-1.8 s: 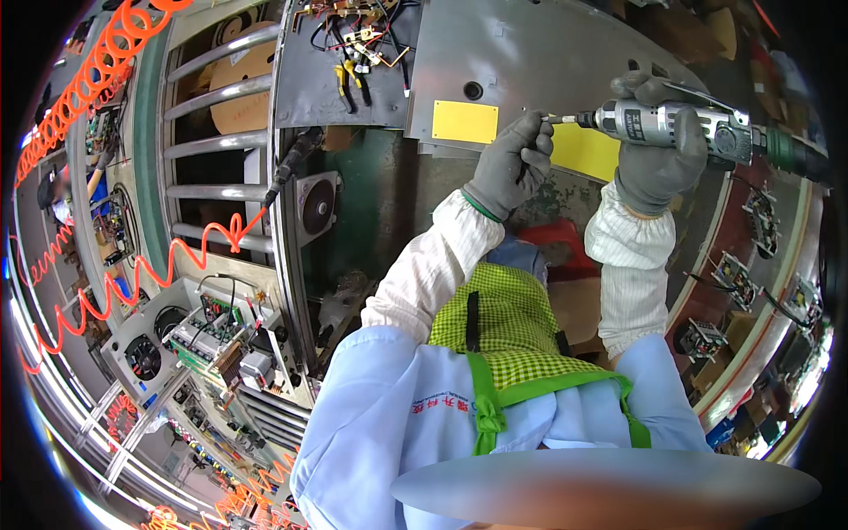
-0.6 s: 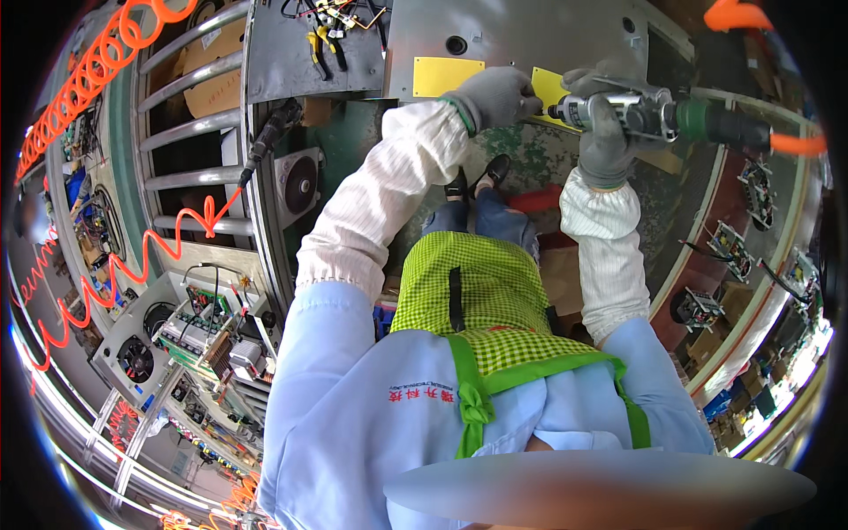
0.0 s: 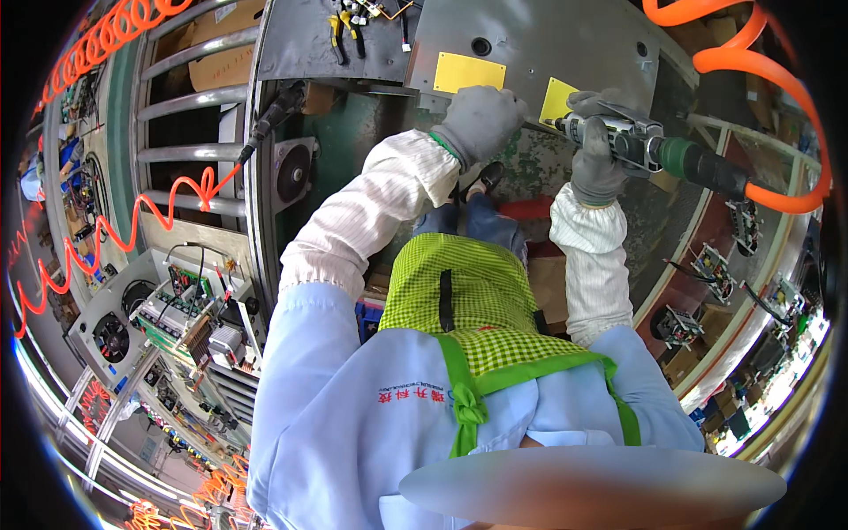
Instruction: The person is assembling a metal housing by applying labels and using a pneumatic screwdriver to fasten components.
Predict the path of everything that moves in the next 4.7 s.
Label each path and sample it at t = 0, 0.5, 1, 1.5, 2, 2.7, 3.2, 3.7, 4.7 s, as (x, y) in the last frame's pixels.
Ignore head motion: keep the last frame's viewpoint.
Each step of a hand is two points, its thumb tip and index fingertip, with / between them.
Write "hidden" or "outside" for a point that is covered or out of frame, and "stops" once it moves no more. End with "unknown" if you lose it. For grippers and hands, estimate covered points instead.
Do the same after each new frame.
silver pneumatic screwdriver: (631, 143) (625, 132) (666, 132) (703, 95) (697, 86) (697, 102) (661, 73) (648, 88) (655, 69)
small metal fastener: hidden hidden hidden (547, 76) (560, 70) (564, 87) hidden hidden hidden
left hand: (503, 123)/(508, 117) (504, 123)/(507, 118) (523, 77)/(524, 81) (526, 56)/(545, 55) (542, 61)/(554, 71) (554, 73)/(559, 90) (559, 75)/(548, 81) (558, 76)/(549, 79) (528, 62)/(535, 77)
right hand: (592, 115)/(603, 101) (588, 110)/(600, 97) (625, 106)/(631, 84) (682, 75)/(678, 53) (676, 64)/(667, 42) (683, 87)/(668, 56) (630, 57)/(637, 38) (613, 68)/(620, 51) (632, 55)/(627, 42)

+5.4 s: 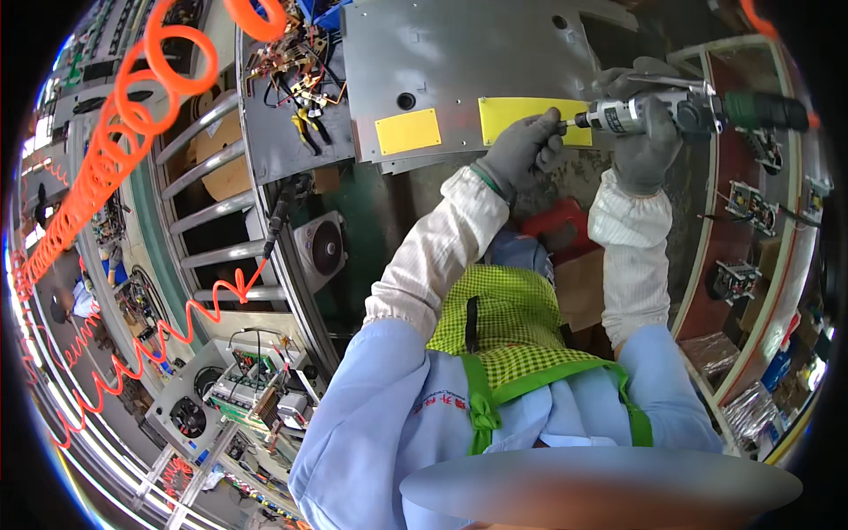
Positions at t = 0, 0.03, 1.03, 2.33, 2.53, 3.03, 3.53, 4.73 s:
silver pneumatic screwdriver: (669, 114) (671, 114) (674, 147) (601, 65) (552, 50) (525, 51) (524, 47) (498, 38)
left hand: (549, 109)/(558, 128) (560, 114)/(566, 134) (593, 152)/(584, 156) (454, 127)/(473, 119) (423, 132)/(438, 129) (432, 132)/(444, 123) (426, 119)/(442, 122) (439, 100)/(441, 97)
right hand: (644, 101)/(635, 64) (649, 101)/(641, 67) (650, 127)/(660, 120) (551, 65)/(548, 38) (519, 53)/(493, 46) (500, 36)/(472, 22) (503, 46)/(474, 20) (461, 54)/(454, 48)

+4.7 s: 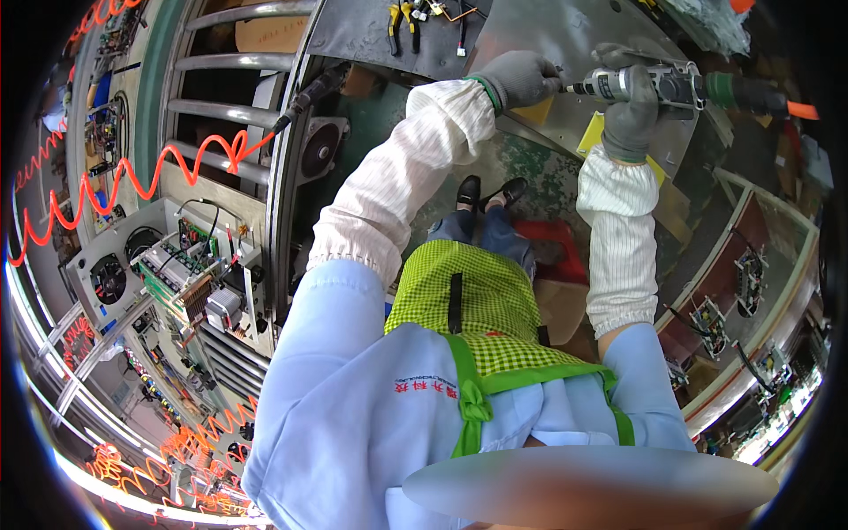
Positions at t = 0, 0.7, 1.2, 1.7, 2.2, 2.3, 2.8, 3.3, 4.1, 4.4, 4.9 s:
silver pneumatic screwdriver: (660, 87) (658, 91) (641, 82) (633, 89) (637, 88) (635, 87) (641, 95) (646, 90) (659, 86) (659, 99) (663, 93)
left hand: (556, 85)/(555, 83) (558, 90)/(556, 88) (494, 100)/(487, 56) (494, 100)/(497, 69) (497, 94)/(494, 60) (497, 95)/(495, 62) (491, 91)/(506, 65) (496, 94)/(502, 66) (501, 100)/(508, 67) (500, 103)/(507, 70) (506, 102)/(514, 67)
right hand: (621, 72)/(618, 63) (627, 68)/(638, 53) (618, 64)/(627, 60) (598, 68)/(617, 51) (600, 68)/(617, 55) (601, 67)/(619, 52) (601, 72)/(626, 58) (606, 70)/(632, 60) (633, 69)/(640, 55) (640, 78)/(643, 60) (621, 82)/(639, 70)

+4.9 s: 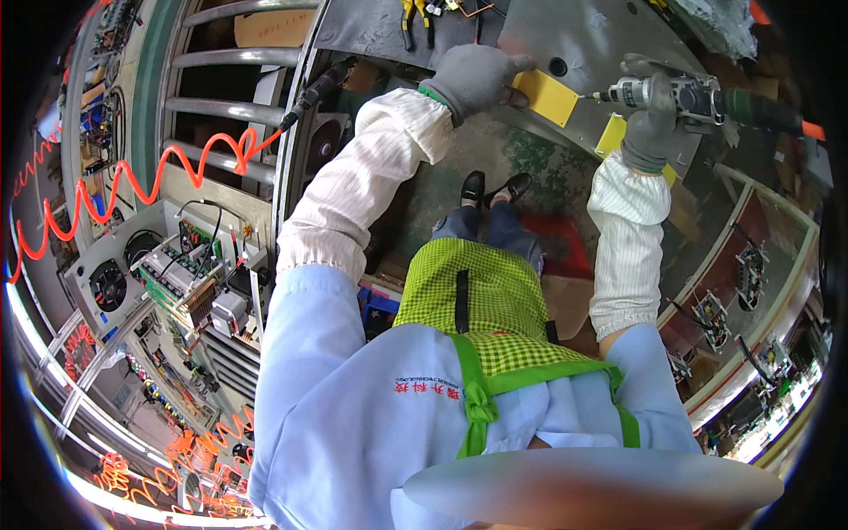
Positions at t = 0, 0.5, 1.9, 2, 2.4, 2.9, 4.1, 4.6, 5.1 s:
silver pneumatic screwdriver: (678, 97) (679, 100) (719, 128) (718, 127) (712, 130) (698, 113) (664, 96) stops
left hand: (521, 101)/(528, 64) (513, 100)/(519, 68) (550, 50)/(557, 53) (546, 61)/(558, 60) (555, 81)/(565, 91) (586, 82)/(582, 97) (578, 85)/(569, 82) (512, 96)/(520, 60) (511, 91)/(519, 63)
right hand: (638, 84)/(656, 74) (659, 79)/(660, 59) (705, 108)/(699, 77) (709, 106)/(697, 70) (711, 117)/(698, 70) (678, 92)/(667, 66) (627, 77)/(644, 67) (619, 77)/(635, 61) (617, 72)/(634, 65)

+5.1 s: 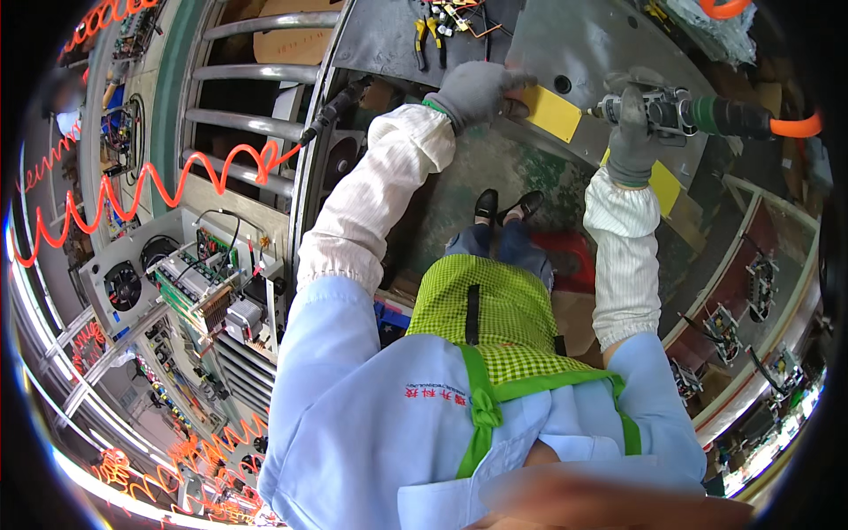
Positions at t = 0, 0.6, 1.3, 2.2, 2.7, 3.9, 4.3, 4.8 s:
silver pneumatic screwdriver: (659, 111) (665, 102) (671, 101) (659, 97) (663, 98) (663, 83) (667, 85) (654, 71)
small metal fastener: hidden hidden hidden hidden hidden (529, 98) (535, 98) (543, 118)
left hand: (522, 109)/(529, 82) (509, 108)/(521, 80) (517, 102)/(528, 79) (518, 104)/(527, 84) (519, 101)/(528, 85) (508, 85)/(524, 92) (527, 106)/(537, 96) (533, 124)/(542, 120)
right hand: (619, 88)/(636, 80) (631, 81)/(655, 74) (645, 90)/(654, 74) (634, 76)/(647, 72) (636, 80)/(647, 74) (657, 66)/(636, 22) (661, 68)/(643, 26) (670, 59)/(626, 22)

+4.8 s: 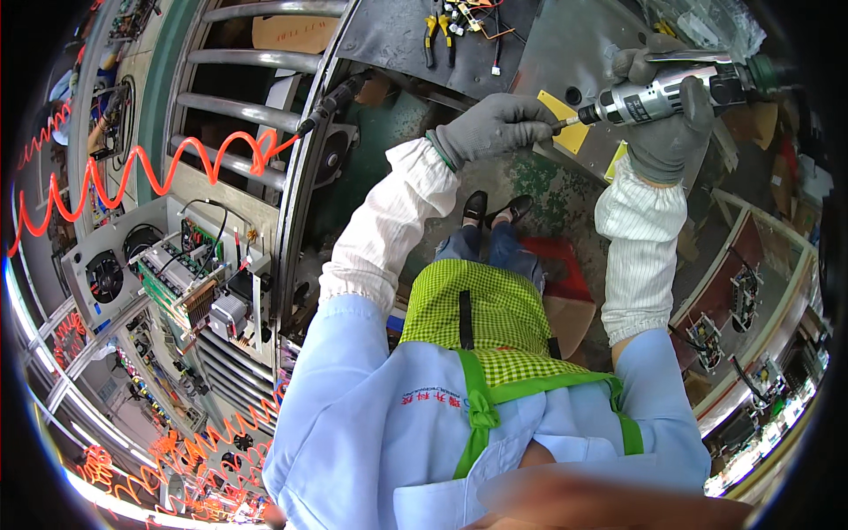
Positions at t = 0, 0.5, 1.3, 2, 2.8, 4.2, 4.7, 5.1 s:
silver pneumatic screwdriver: (676, 95) (649, 80) (633, 82) (622, 74) (664, 105) (672, 132) stops
small metal fastener: hidden hidden hidden hidden (533, 98) (543, 113) (547, 120) (548, 120)
left hand: (546, 132)/(554, 128) (547, 116)/(548, 88) (520, 108)/(501, 108) (506, 98)/(501, 102) (508, 94)/(522, 96) (526, 104)/(536, 114) (529, 111)/(536, 121) (533, 109)/(541, 122)
right hand: (693, 86)/(655, 45) (622, 62)/(623, 41) (583, 67)/(596, 53) (629, 76)/(607, 48) (669, 94)/(643, 46) (678, 126)/(659, 71) (664, 117)/(656, 85) (674, 129)/(660, 78)

